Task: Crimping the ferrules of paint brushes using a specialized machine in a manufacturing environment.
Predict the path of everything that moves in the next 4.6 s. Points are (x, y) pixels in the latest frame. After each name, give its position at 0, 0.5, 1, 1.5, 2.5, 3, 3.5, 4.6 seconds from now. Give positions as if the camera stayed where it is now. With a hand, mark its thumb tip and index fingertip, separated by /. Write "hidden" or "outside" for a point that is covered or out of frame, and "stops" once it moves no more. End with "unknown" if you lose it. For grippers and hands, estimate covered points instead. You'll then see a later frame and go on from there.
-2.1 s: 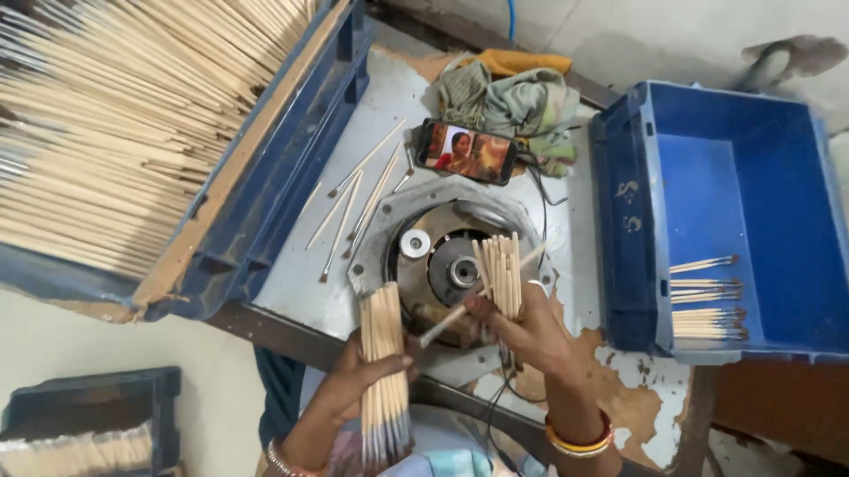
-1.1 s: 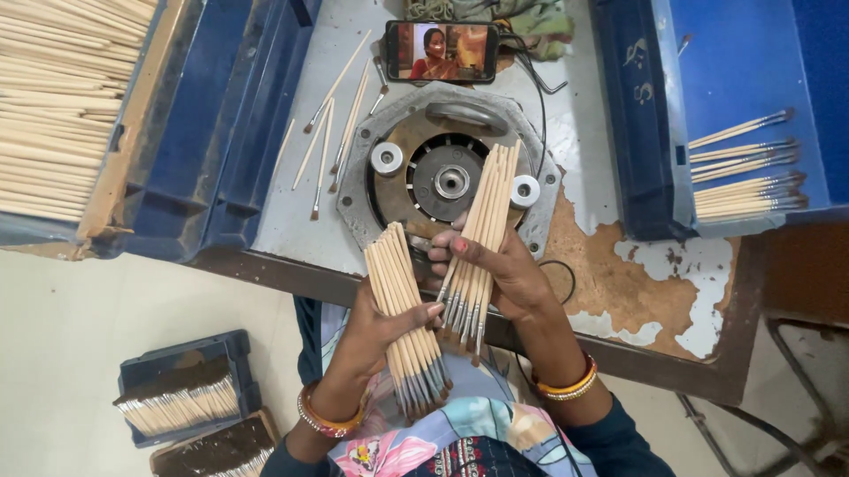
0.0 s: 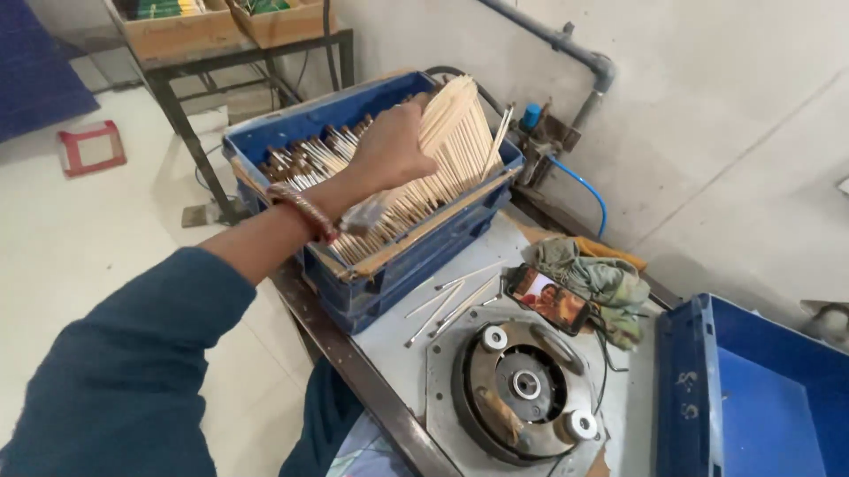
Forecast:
bundle of wooden paint brushes: (418, 146) (459, 143) (461, 135) (450, 140) (450, 140) (450, 140) (450, 140) hidden
large bundle of wooden paint brushes: hidden hidden hidden (335, 174) (343, 164) (317, 166) (322, 110) (467, 444)
left hand: (431, 165)/(428, 122) (453, 181)/(452, 178) (452, 180)/(468, 172) (350, 231)/(386, 196) (360, 195)/(375, 187) (357, 182)/(356, 179) (369, 150)/(358, 148) (496, 456)/(509, 433)

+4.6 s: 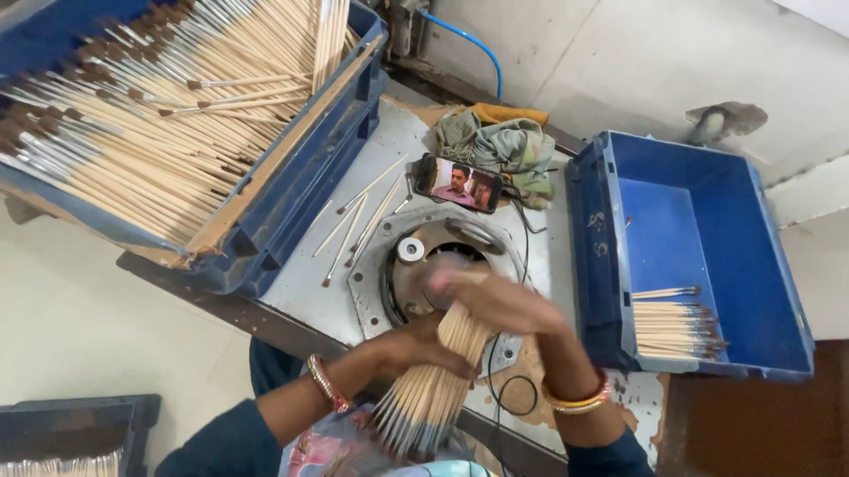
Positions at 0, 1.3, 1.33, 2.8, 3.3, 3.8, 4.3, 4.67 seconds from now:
large bundle of wooden paint brushes: (435, 371) (369, 369) (370, 365) (354, 349) (369, 333) (381, 336) (387, 344) (360, 346)
small bunch of wooden paint brushes: hidden (505, 292) (455, 307) (461, 279) (461, 265) (446, 299) (402, 338) (474, 286)
left hand: (467, 369)/(476, 337) (392, 351)/(389, 324) (397, 353)/(393, 324) (372, 338)/(351, 316) (391, 324)/(370, 304) (395, 353)/(395, 314) (404, 346)/(399, 309) (374, 317)/(367, 313)
right hand: (436, 287)/(416, 290) (472, 297)/(466, 293) (466, 307)/(460, 300) (475, 285)/(474, 268) (488, 288)/(482, 273) (443, 314)/(442, 302) (417, 348)/(424, 331) (495, 307)/(487, 292)

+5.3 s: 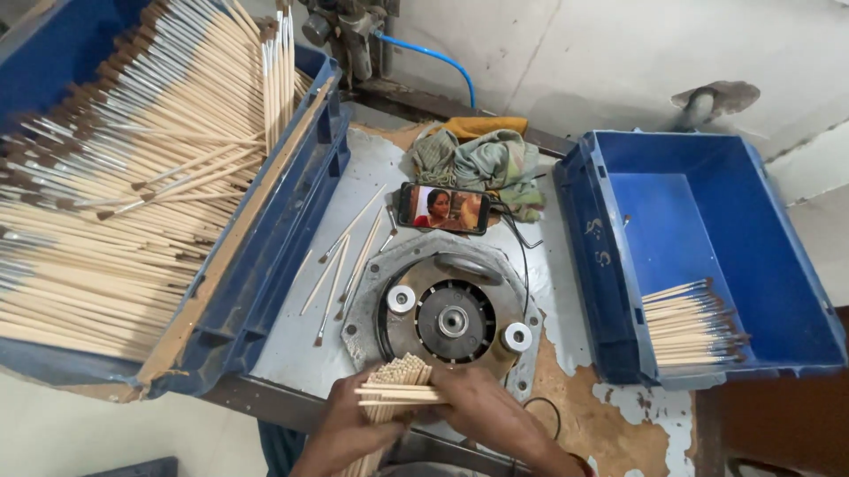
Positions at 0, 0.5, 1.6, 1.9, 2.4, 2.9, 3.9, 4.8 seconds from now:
large bundle of wooden paint brushes: (385, 411) (354, 412) (359, 403) (353, 410) (373, 407) (352, 391) (356, 385) (358, 383)
small bunch of wooden paint brushes: (405, 395) (449, 319) (537, 322) (445, 328) (424, 380) (451, 319) (456, 311) (460, 320)
left hand: (404, 422)/(395, 375) (364, 406)/(358, 388) (378, 390)/(357, 374) (353, 391)/(349, 383) (397, 416)/(388, 369) (371, 404)/(361, 374) (374, 397)/(367, 373) (380, 393)/(372, 365)
right hand: (435, 397)/(436, 381) (466, 328)/(460, 312) (510, 345)/(503, 330) (474, 345)/(467, 326) (441, 392)/(427, 369) (472, 338)/(467, 316) (465, 331)/(459, 314) (453, 338)/(448, 316)

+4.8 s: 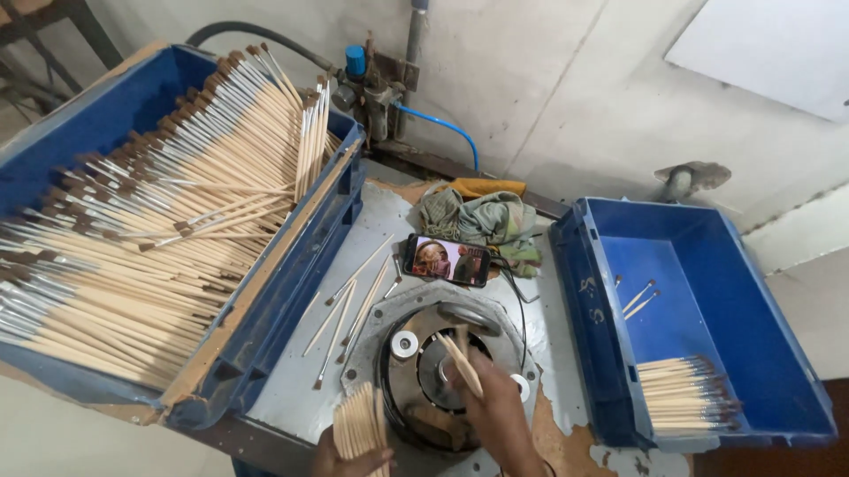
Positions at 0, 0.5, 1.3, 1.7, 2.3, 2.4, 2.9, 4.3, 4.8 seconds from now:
large bundle of wooden paint brushes: (361, 431) (369, 429) (381, 433) outside outside outside outside hidden hidden
small bunch of wooden paint brushes: (464, 367) (451, 373) (431, 412) (419, 434) (471, 382) (466, 371) (504, 410) hidden hidden
left hand: (382, 441)/(376, 413) (387, 446)/(383, 424) (403, 449)/(398, 408) (413, 468)/(395, 421) (372, 454)/(370, 442) (367, 461)/(364, 446) (413, 472)/(411, 423) unknown
right hand: (457, 385)/(453, 363) (475, 382)/(470, 360) (450, 425)/(446, 398) (422, 462)/(434, 435) (487, 392)/(487, 365) (483, 390)/(480, 362) (475, 437)/(471, 420) unknown

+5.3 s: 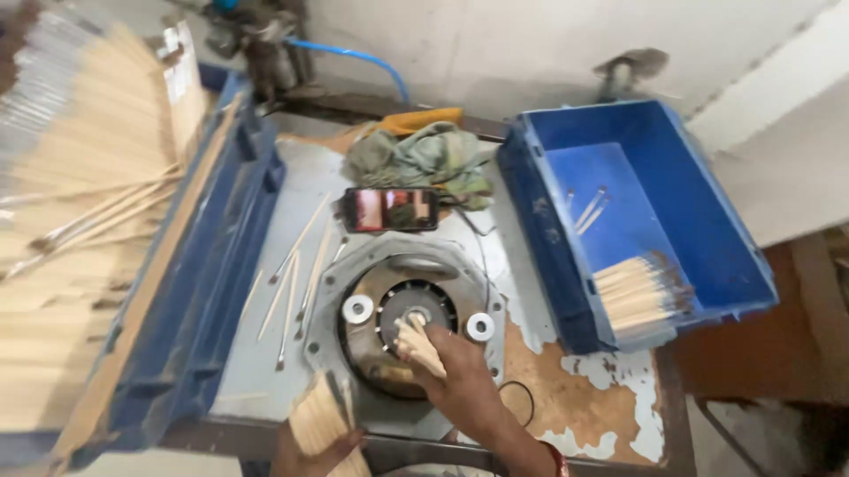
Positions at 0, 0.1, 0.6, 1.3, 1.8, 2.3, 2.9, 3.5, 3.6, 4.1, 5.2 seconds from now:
large bundle of wooden paint brushes: (326, 427) (340, 430) (332, 440) (338, 429) (343, 415) (321, 423) (339, 410) (338, 397) (337, 399) (323, 408) (342, 402)
small bunch of wooden paint brushes: (422, 348) (366, 416) (407, 322) (415, 325) (366, 398) (404, 318) (409, 313) (362, 393) (405, 358) (401, 307) (372, 389)
left hand: (374, 471)/(355, 417) (375, 444)/(353, 394) (339, 420)/(326, 407) (344, 398)/(340, 386) (366, 423)/(354, 377) (333, 407)/(322, 396) (364, 408)/(353, 380) (358, 418)/(350, 372) (361, 416)/(353, 374) (340, 412)/(331, 393) (364, 418)/(356, 373)
right hand: (408, 370)/(406, 350) (404, 407)/(399, 388) (427, 333)/(419, 305) (432, 326)/(427, 301) (396, 393)/(390, 377) (420, 326)/(417, 312) (432, 336)/(425, 314) (393, 392)/(385, 369) (409, 371)/(403, 347) (420, 323)/(412, 302) (386, 394)/(382, 373)

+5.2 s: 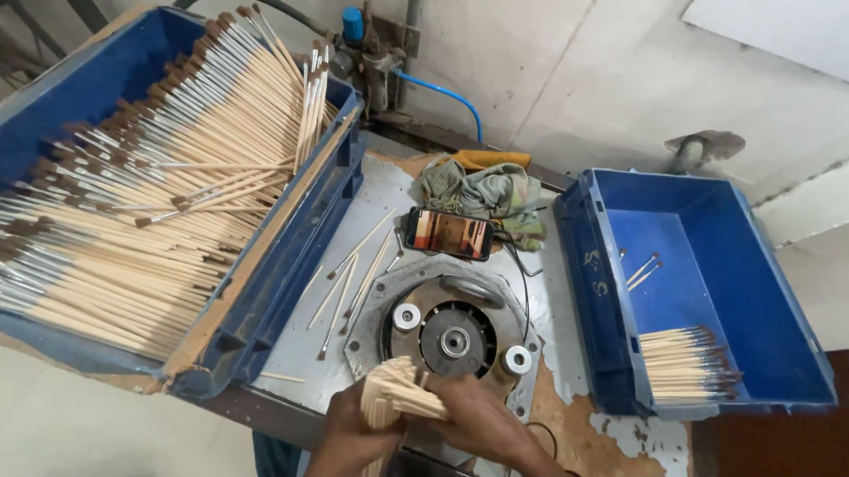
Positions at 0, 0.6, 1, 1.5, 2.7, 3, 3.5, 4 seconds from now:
large bundle of wooden paint brushes: (382, 408) (365, 420) (377, 418) (379, 446) (383, 468) outside outside (330, 444)
small bunch of wooden paint brushes: (417, 399) (453, 334) (497, 354) (494, 335) (478, 343) (480, 398) (475, 411) (601, 373)
left hand: (401, 428)/(398, 385) (384, 416)/(370, 396) (406, 418)/(393, 384) (397, 430)/(387, 415) (404, 443)/(398, 420) (417, 451)/(413, 427) (424, 468)/(412, 433) (338, 430)/(340, 412)
right hand: (429, 406)/(429, 386) (467, 351)/(462, 330) (474, 379)/(466, 351) (485, 357)/(492, 330) (480, 354)/(486, 334) (451, 398)/(458, 406) (449, 403)/(445, 404) (588, 396)/(584, 378)

